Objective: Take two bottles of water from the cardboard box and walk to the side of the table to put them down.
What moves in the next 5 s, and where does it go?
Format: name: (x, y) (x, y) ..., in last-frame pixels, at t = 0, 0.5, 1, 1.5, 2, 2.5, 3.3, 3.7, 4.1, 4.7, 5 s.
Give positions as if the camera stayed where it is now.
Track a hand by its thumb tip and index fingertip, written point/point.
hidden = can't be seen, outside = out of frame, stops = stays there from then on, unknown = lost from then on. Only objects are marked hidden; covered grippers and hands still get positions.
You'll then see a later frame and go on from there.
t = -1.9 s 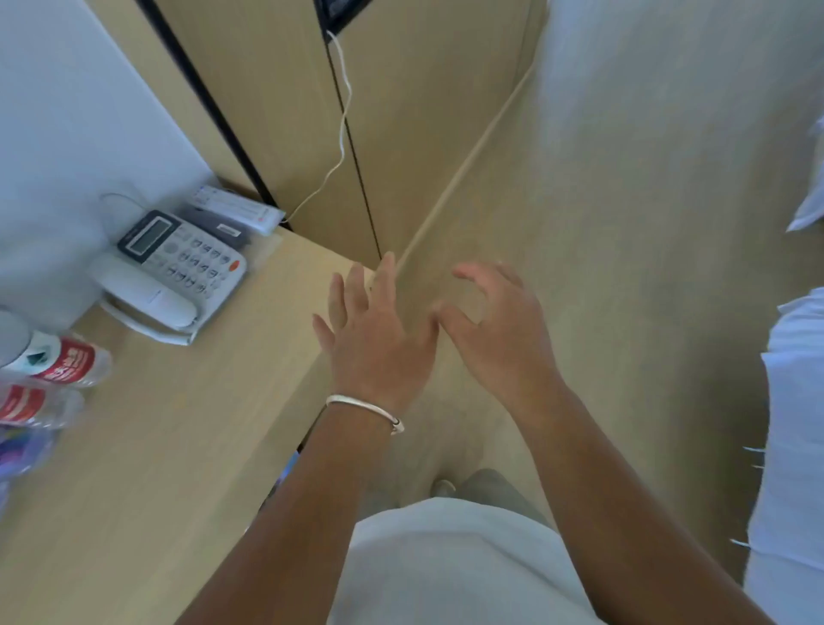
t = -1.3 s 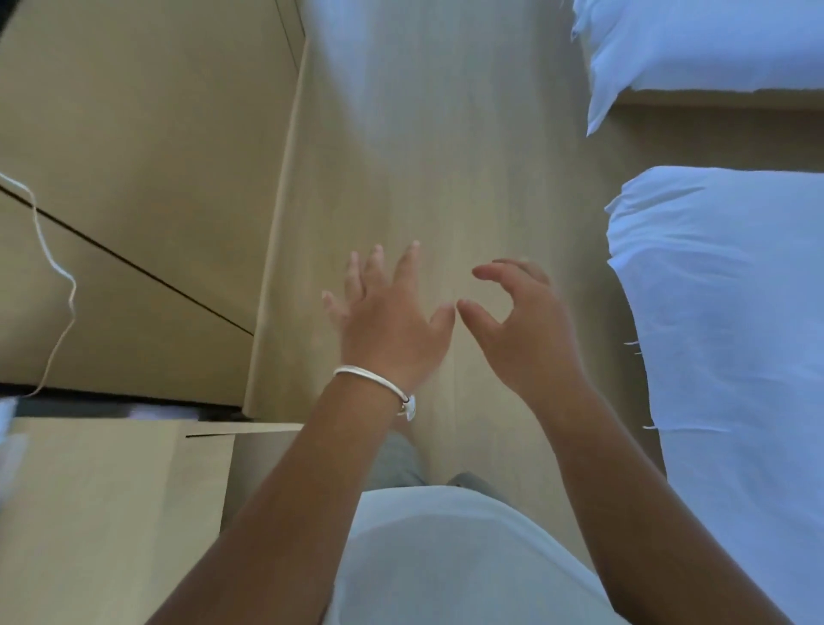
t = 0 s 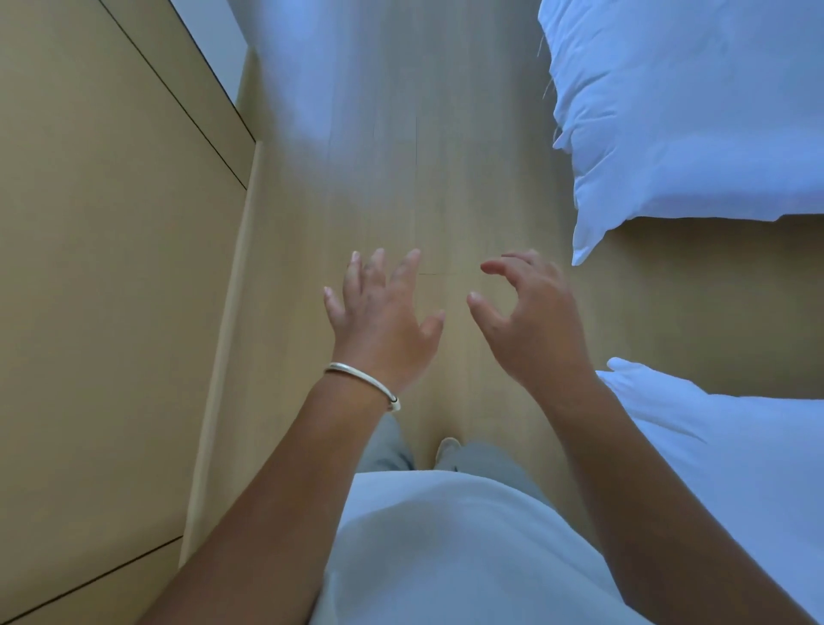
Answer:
left hand: (439, 303)/(411, 241) (434, 74)/(417, 28) outside outside outside outside outside outside outside outside outside
right hand: (472, 294)/(483, 269) (453, 79)/(463, 64) outside outside outside outside outside outside outside outside outside

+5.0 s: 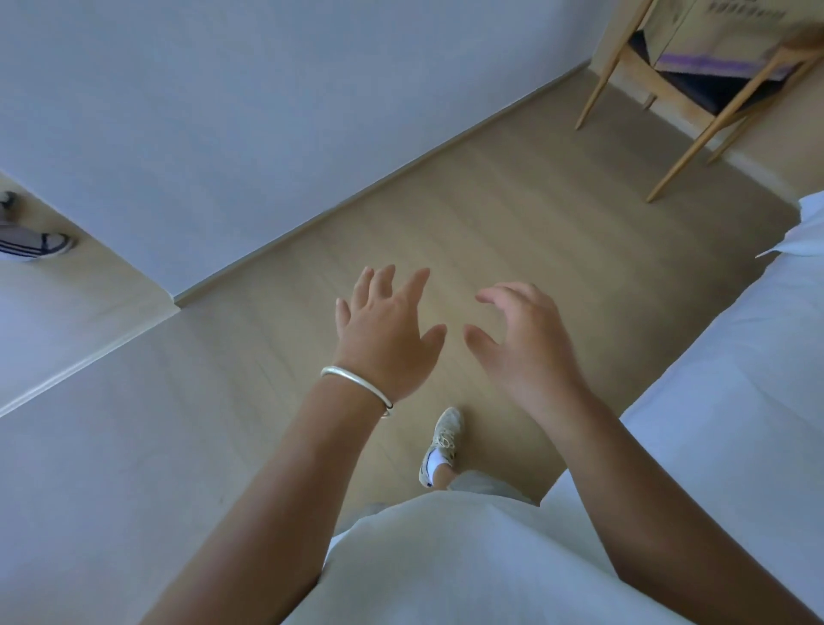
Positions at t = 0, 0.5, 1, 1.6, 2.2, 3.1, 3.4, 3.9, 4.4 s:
left hand: (441, 319)/(422, 260) (589, 161)/(583, 114) (671, 83)/(672, 54) outside outside outside outside outside outside
right hand: (468, 328)/(477, 297) (609, 169)/(619, 155) (686, 100)/(694, 95) (734, 2)/(741, 0) outside outside outside outside outside

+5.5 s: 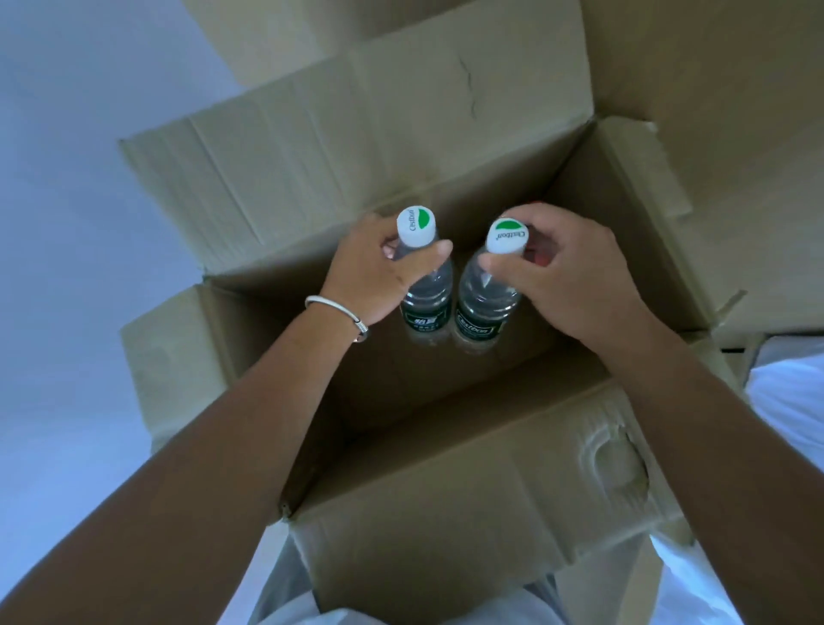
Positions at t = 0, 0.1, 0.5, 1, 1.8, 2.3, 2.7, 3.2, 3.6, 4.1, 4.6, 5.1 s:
green-label water bottle with white cap: (425, 281) (407, 289) (236, 414) outside outside outside outside outside outside outside hidden hidden
green-label water bottle with white cap: (489, 287) (475, 290) (359, 361) outside outside outside outside hidden hidden hidden hidden hidden
left hand: (451, 243)/(430, 264) (435, 231)/(415, 258) (163, 245)/(211, 303) outside unknown
right hand: (483, 258)/(489, 230) (459, 240)/(465, 206) (198, 195)/(256, 265) unknown

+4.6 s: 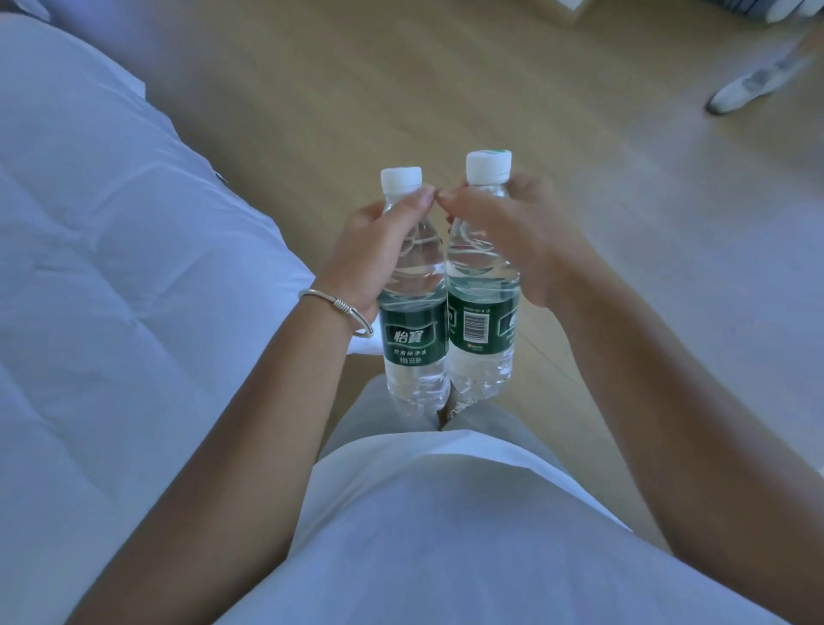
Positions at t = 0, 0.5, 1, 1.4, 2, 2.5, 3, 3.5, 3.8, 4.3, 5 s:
green-label water bottle with white cap: (413, 303) (361, 78) outside outside outside outside outside outside outside outside outside
green-label water bottle with white cap: (483, 287) (406, 36) outside outside outside outside outside outside outside outside outside
left hand: (433, 189)/(444, 212) outside/(362, 9) outside outside outside outside outside outside outside outside outside
right hand: (438, 196)/(454, 203) outside outside outside outside outside outside outside outside outside outside

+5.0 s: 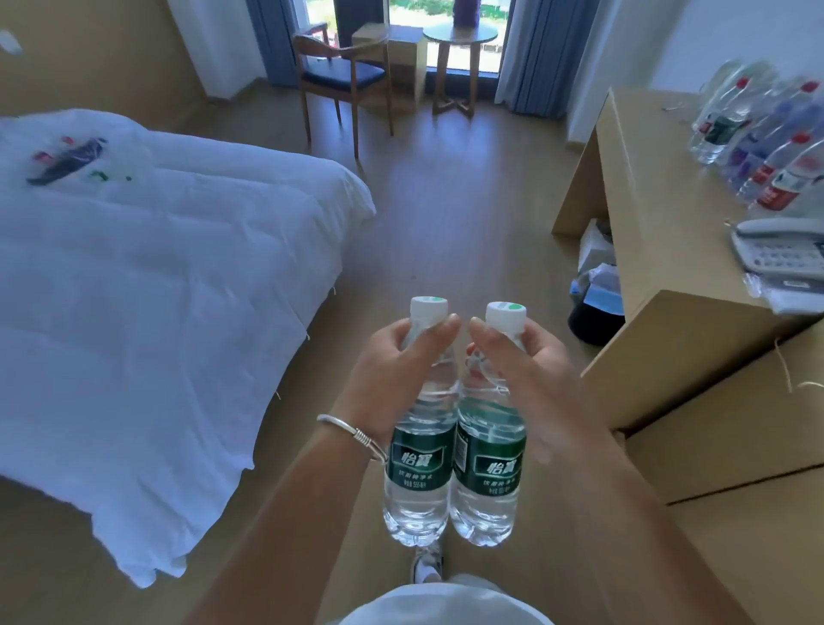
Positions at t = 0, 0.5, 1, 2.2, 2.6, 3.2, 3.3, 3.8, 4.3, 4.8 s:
green-label water bottle with white cap: (421, 428) (511, 282) (599, 196) (658, 71) (694, 56) (735, 66) (736, 84) (735, 126) (737, 125) (735, 118)
green-label water bottle with white cap: (491, 432) (594, 239) (669, 145) (693, 25) (716, 26) (751, 49) (754, 57) (757, 102) (754, 111) (747, 110)
left hand: (460, 321)/(455, 342) (579, 168)/(561, 196) (663, 98)/(649, 121) (703, 15)/(699, 17) (733, 23)/(738, 20) (759, 56)/(760, 49) (758, 70)/(759, 70) (751, 110)/(757, 105) (755, 111)/(766, 97) (753, 102)/(768, 92)
right hand: (469, 321)/(472, 326) (586, 165)/(582, 178) (666, 98)/(660, 111) (705, 11)/(710, 20) (733, 20)/(739, 24) (767, 42)/(777, 48) (771, 46)/(778, 61) (756, 98)/(771, 99) (749, 110)/(768, 100) (746, 105)/(760, 111)

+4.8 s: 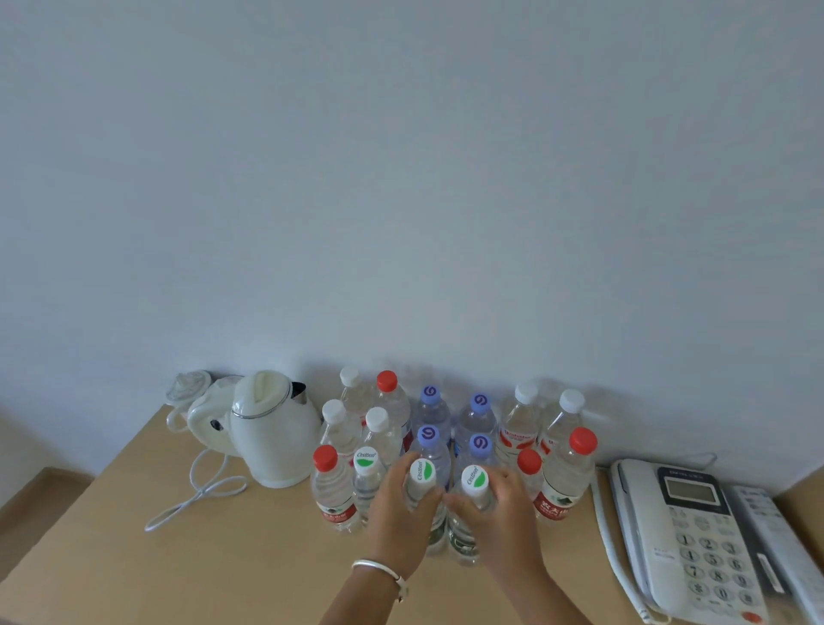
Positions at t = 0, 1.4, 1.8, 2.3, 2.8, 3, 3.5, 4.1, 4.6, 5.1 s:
green-label water bottle with white cap: (470, 514) (471, 561) (471, 561) hidden hidden hidden hidden hidden hidden hidden
left hand: (440, 489)/(432, 459) outside/(624, 363) unknown
right hand: (438, 500)/(460, 483) outside unknown

